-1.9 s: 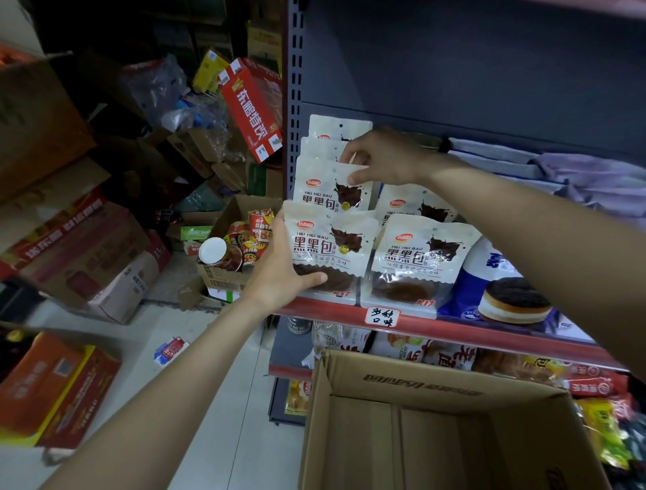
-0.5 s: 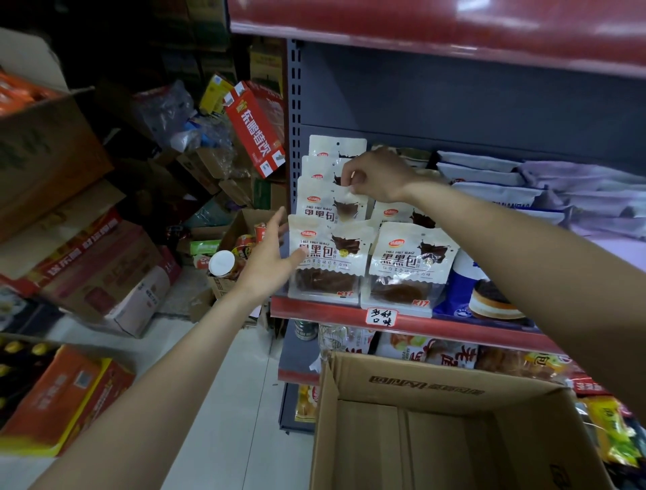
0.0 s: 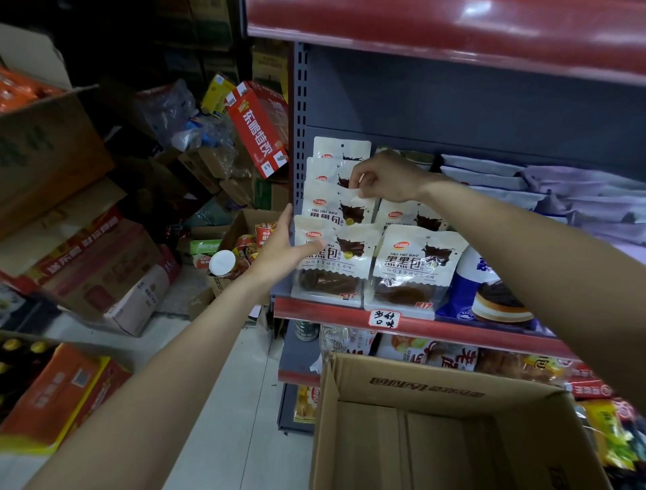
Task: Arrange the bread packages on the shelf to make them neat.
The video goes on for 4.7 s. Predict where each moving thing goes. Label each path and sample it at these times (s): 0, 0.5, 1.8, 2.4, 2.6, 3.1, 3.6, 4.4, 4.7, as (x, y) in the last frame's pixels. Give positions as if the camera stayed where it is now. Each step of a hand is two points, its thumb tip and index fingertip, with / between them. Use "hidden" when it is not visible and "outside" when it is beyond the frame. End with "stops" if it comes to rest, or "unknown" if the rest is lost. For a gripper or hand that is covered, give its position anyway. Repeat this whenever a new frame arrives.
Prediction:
left hand: (327, 239)/(292, 203) (322, 229)/(295, 190) outside outside outside outside outside outside outside
right hand: (363, 189)/(352, 189) (361, 187)/(349, 170) outside outside outside outside outside outside outside

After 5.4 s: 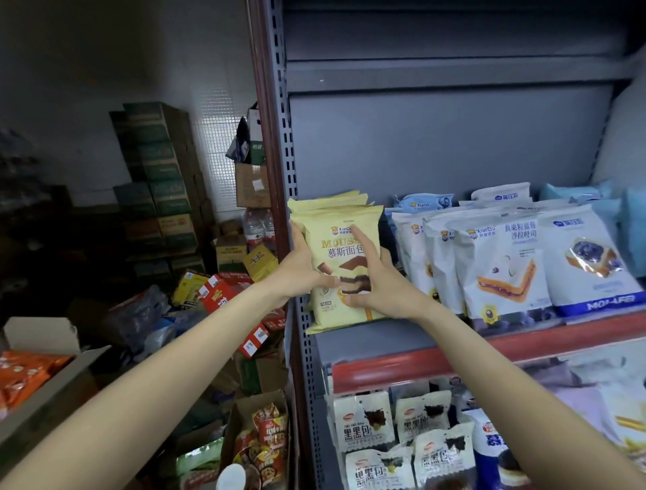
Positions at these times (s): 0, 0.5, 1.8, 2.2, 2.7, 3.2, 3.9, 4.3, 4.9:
yellow mousse bread packs: (341, 267) (347, 266) (363, 263) stops
white blueberry sandwich toast packs: (502, 271) (502, 271) (495, 268) (489, 271) (485, 277) (474, 283) stops
left hand: (337, 284)/(289, 220) (343, 242)/(327, 204) (503, 285)/(421, 237) (481, 279)/(411, 227) (501, 202)/(467, 193) (489, 219)/(453, 221) (394, 201)/(392, 206) (385, 190)/(379, 191) (395, 192)/(390, 189)
right hand: (344, 297)/(351, 224) (368, 292)/(358, 254) (514, 296)/(498, 244) (511, 300)/(487, 246) (466, 186)/(450, 182) (423, 203)/(417, 204) (429, 199)/(431, 198) (419, 190)/(417, 189) (426, 180)/(417, 181)

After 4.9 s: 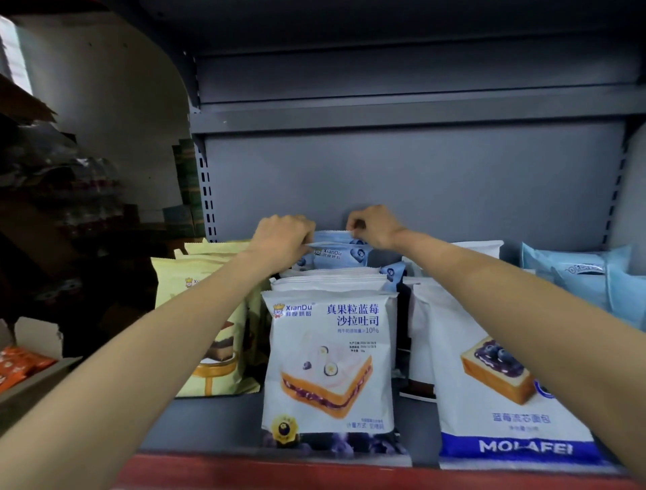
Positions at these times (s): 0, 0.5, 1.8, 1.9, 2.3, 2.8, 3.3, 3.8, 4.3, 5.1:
white blueberry sandwich toast packs: (330, 371) (330, 371) (330, 371) (330, 371) (330, 371) (332, 362) (330, 354) (326, 339) (321, 339) (317, 335)
left hand: (311, 241)/(306, 237) (313, 250)/(321, 239) (297, 277)/(307, 277) (308, 267)/(306, 260) (305, 246)/(300, 233) (333, 386)/(266, 290) (323, 369)/(248, 285) (330, 395)/(257, 287) (334, 403)/(258, 289) (312, 388)/(259, 293)
right hand: (356, 229)/(350, 229) (379, 283)/(382, 278) (357, 279)/(356, 275) (357, 267)/(356, 257) (360, 245)/(362, 224) (333, 383)/(380, 290) (332, 375)/(372, 288) (332, 378)/(377, 294) (316, 390)/(355, 293) (341, 389)/(401, 294)

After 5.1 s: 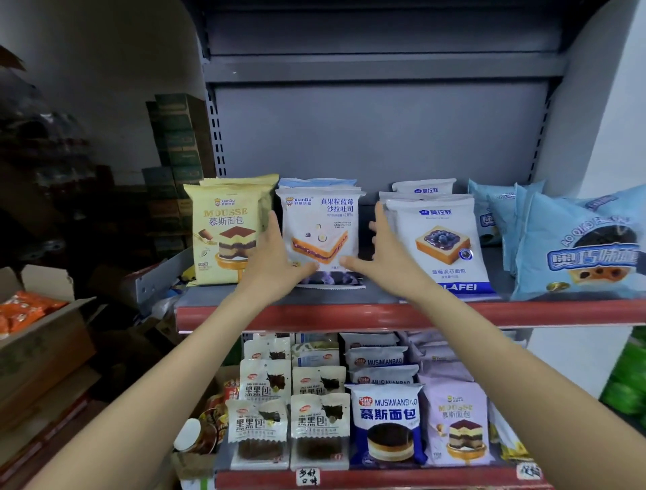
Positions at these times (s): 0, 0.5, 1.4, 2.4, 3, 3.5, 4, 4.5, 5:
white Molafei blueberry bread pack: (441, 248) (441, 250) (433, 251) (434, 253) (427, 239) (427, 241) (433, 239) (443, 229) (434, 237)
white Molafei bread packs: (424, 189) (424, 189) (429, 190) (413, 194) (396, 187) (411, 188) (404, 190) (436, 177) (428, 179)
left hand: (318, 263)/(278, 204) (453, 268)/(413, 207) (427, 276)/(434, 194) (447, 263)/(440, 197) (437, 258)/(438, 188) (435, 260)/(436, 191) (434, 260)/(426, 187) (437, 225)/(388, 168) (423, 218)/(377, 185)
right hand: (338, 259)/(378, 202) (453, 264)/(457, 220) (440, 195)/(425, 183) (429, 191)/(424, 184) (414, 189)/(417, 183) (435, 199)/(432, 190) (419, 190)/(420, 192) (474, 184)/(435, 170) (454, 217)/(431, 177)

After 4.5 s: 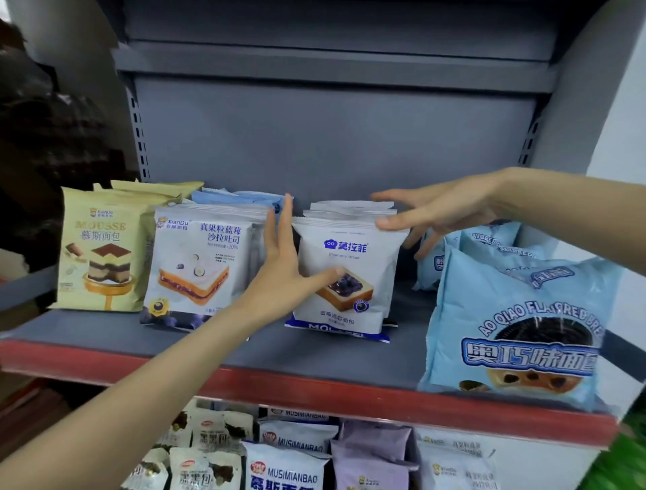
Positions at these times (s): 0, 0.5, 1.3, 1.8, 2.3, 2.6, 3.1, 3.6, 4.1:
white Molafei bread packs: (350, 210) (349, 210) (353, 210) (349, 215) (359, 212) (366, 211) (356, 209) stops
left hand: (345, 272)/(291, 193) (338, 258)/(293, 210) (352, 234)/(308, 165) (346, 185)/(338, 180) (354, 198)/(348, 183) (365, 276)/(358, 197) (342, 314)/(365, 211) (344, 315)/(366, 211) (352, 318)/(364, 211)
right hand: (380, 228)/(365, 199) (376, 262)/(366, 206) (386, 225)/(382, 180) (363, 193)/(367, 209) (366, 208)/(369, 194) (395, 245)/(368, 202) (414, 260)/(374, 204) (418, 213)/(375, 199) (418, 245)/(376, 203)

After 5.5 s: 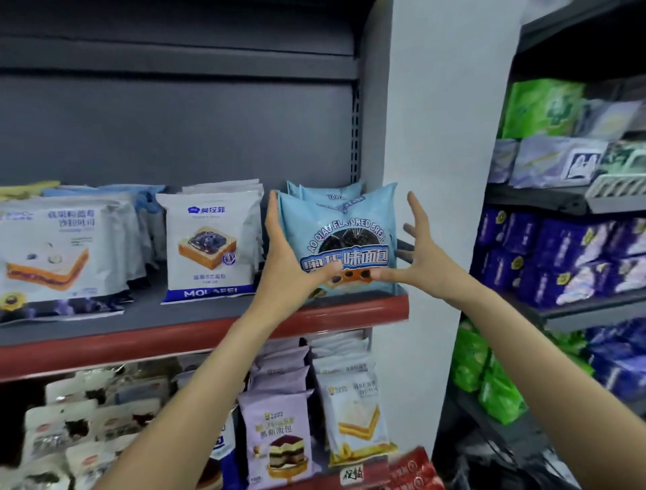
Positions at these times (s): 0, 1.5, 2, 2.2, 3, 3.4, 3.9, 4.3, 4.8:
large blue cookie bread pack: (328, 192) (324, 194) (325, 195) (319, 192) (325, 197) (329, 197) (328, 192) (342, 182) (338, 180)
left hand: (341, 266)/(275, 192) (373, 264)/(367, 181) (377, 240)/(371, 186) (378, 243)/(378, 183) (381, 236)/(378, 179) (377, 237)/(395, 187) (379, 235)/(395, 181) (364, 266)/(389, 180) (372, 259)/(398, 178)
right hand: (370, 277)/(405, 194) (327, 200)/(313, 172) (335, 204)/(319, 178) (332, 199)/(312, 176) (343, 208)/(329, 199) (336, 210)/(318, 188) (339, 201)/(322, 181) (375, 223)/(352, 191) (373, 225)/(361, 183)

